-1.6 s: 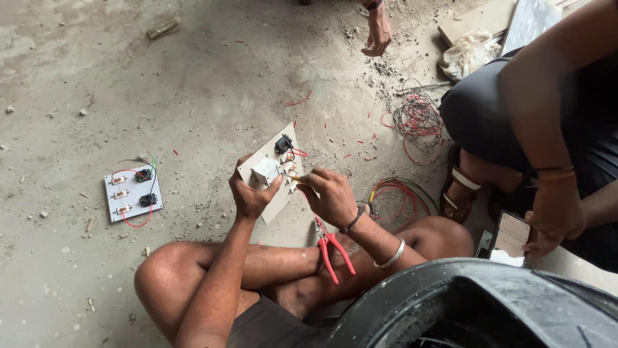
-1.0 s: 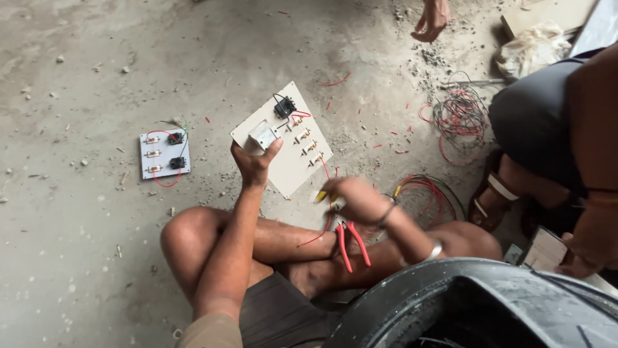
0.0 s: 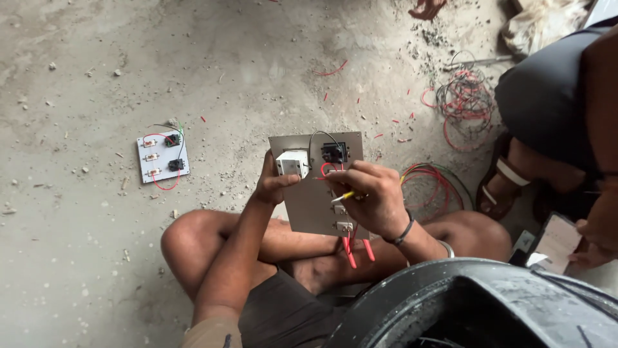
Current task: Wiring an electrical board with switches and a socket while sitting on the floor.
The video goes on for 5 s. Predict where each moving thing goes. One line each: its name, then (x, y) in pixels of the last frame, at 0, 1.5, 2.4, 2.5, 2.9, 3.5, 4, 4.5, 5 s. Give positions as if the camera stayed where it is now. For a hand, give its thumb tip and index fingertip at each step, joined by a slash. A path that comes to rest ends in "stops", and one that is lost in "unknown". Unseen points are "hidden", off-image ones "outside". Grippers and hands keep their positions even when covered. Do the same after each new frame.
yellow screwdriver: (348, 195) (328, 206) (324, 210) (326, 209) (327, 208) (331, 209) (335, 212) (334, 213) (328, 196)
left hand: (296, 179)/(302, 150) (298, 187)/(304, 157) (306, 188)/(309, 160) (307, 189)/(310, 161) (309, 189)/(309, 162) (310, 187)/(310, 159) (309, 187)/(309, 160) (309, 186)/(308, 158) (309, 180)/(306, 147)
right hand: (334, 183)/(333, 175) (330, 197)/(320, 181) (330, 199)/(316, 178) (330, 196)/(318, 178) (331, 192)/(320, 177) (331, 194)/(324, 178) (333, 196)/(324, 178) (332, 196)/(322, 178) (326, 184)/(324, 178)

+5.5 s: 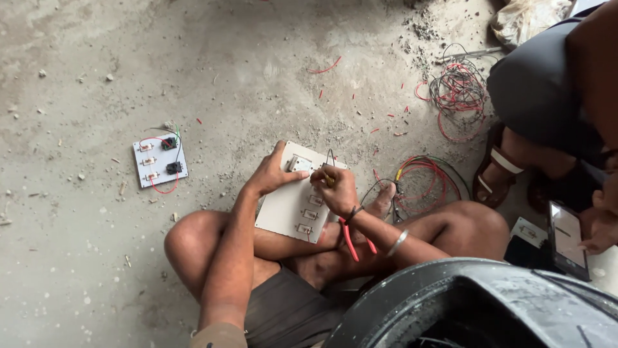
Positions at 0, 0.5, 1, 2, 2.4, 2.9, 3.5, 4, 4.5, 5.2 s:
large white switchboard with wiring: (300, 193) (303, 194) (315, 200) (304, 196) (307, 200) (307, 200) (308, 201) (310, 200) stops
yellow screwdriver: (324, 178) (327, 177) (334, 174) (337, 165) (325, 169) (325, 168) (324, 167) (327, 164) (331, 166) (330, 171)
left hand: (306, 175)/(288, 145) (312, 180)/(310, 156) (317, 181)/(329, 172) (305, 174)/(309, 167) (315, 175)/(316, 169) (316, 176)/(318, 170) (316, 178)/(321, 169) (316, 177)/(326, 167) (322, 177)/(330, 170) (320, 179)/(327, 170)
right hand: (315, 182)/(314, 180) (319, 177)/(326, 177) (329, 179)/(335, 172) (335, 171)/(333, 162) (325, 174)/(324, 168) (327, 171)/(326, 166) (327, 168)/(328, 166) (325, 157)/(334, 156) (338, 155)/(344, 150) (330, 161)/(338, 149)

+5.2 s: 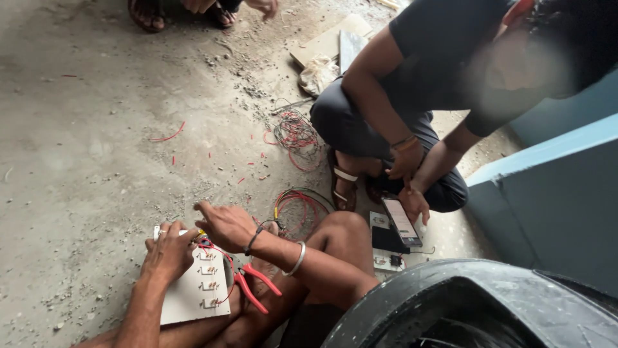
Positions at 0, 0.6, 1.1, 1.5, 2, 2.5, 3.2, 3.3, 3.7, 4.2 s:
yellow screwdriver: (202, 232) (201, 232) (198, 228) (201, 227) (199, 231) (199, 236) stops
right hand: (199, 222)/(204, 208) (195, 221)/(202, 210) (198, 221)/(203, 207) (196, 222)/(199, 212) (197, 227)/(202, 216) (196, 232)/(201, 226) (203, 238)/(205, 229) (201, 238)/(203, 231) (197, 230)/(202, 224) (197, 230)/(202, 227)

